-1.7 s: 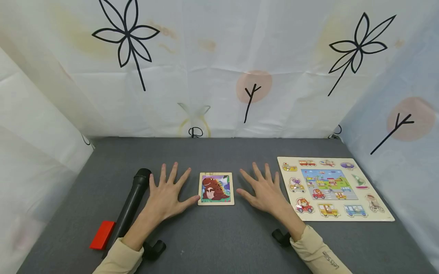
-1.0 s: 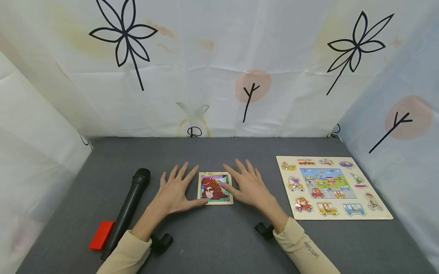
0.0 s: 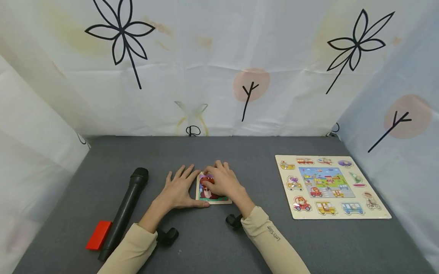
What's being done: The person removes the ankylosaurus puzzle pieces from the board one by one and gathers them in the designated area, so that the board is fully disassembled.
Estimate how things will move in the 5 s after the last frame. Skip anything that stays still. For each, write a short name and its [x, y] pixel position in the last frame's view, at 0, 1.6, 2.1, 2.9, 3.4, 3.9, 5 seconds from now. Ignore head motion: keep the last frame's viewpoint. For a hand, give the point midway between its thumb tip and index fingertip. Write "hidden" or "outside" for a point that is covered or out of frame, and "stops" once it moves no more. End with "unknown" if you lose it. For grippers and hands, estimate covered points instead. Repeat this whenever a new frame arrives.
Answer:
purple and red corner puzzle piece: [204, 178] [205, 178] [205, 177] [205, 177] [205, 176] [215, 174] [237, 171]
right hand: [201, 179] [202, 180] [201, 180] [201, 177] [202, 177] [214, 174] [237, 171]

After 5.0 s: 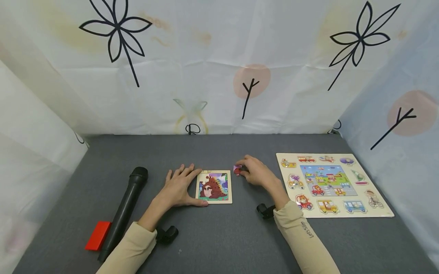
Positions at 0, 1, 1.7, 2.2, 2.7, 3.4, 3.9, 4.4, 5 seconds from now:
right hand: [237, 170] [236, 170] [223, 171] [212, 174] [208, 179] stops

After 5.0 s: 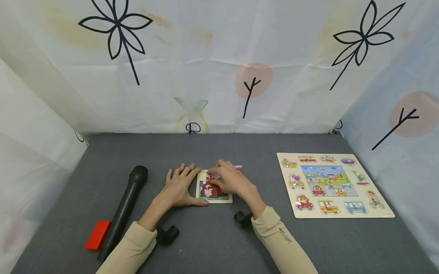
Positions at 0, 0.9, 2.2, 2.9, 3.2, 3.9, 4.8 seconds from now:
purple and red edge puzzle piece: [213, 176] [237, 170] [251, 169] stops
right hand: [208, 179] [231, 172] [246, 170] [242, 170] [232, 173] [218, 180] [217, 182]

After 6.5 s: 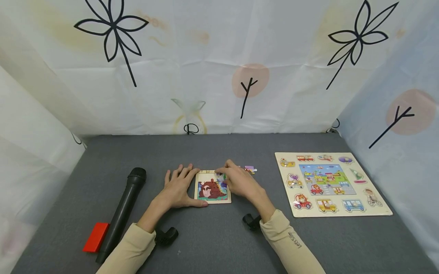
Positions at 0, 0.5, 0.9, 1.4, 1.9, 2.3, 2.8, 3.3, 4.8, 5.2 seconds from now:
purple and white corner puzzle piece: [221, 177] [225, 176] [247, 170] [264, 171] stops
right hand: [219, 177] [223, 174] [245, 169] [262, 170] [262, 170] [262, 169] [257, 167] [242, 169] [199, 191] [199, 189]

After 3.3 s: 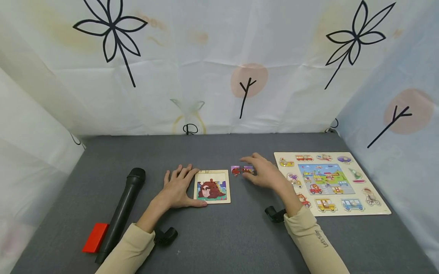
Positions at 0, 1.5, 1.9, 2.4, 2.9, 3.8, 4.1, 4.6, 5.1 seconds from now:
blue and red dinosaur face puzzle piece: [203, 186] [203, 187] [203, 186] [203, 185] [204, 185] [229, 180] [235, 180] stops
right hand: [241, 169] [199, 191] [198, 189] [198, 189] [201, 186] [227, 182] [231, 182] [234, 183] [235, 183]

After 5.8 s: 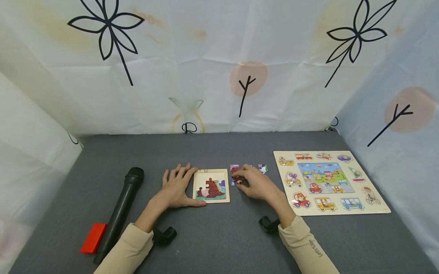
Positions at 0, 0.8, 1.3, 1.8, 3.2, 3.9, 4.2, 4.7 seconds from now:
right hand: [234, 182] [211, 185] [206, 188] [206, 190] [206, 189] [207, 186] [207, 186] [212, 184]

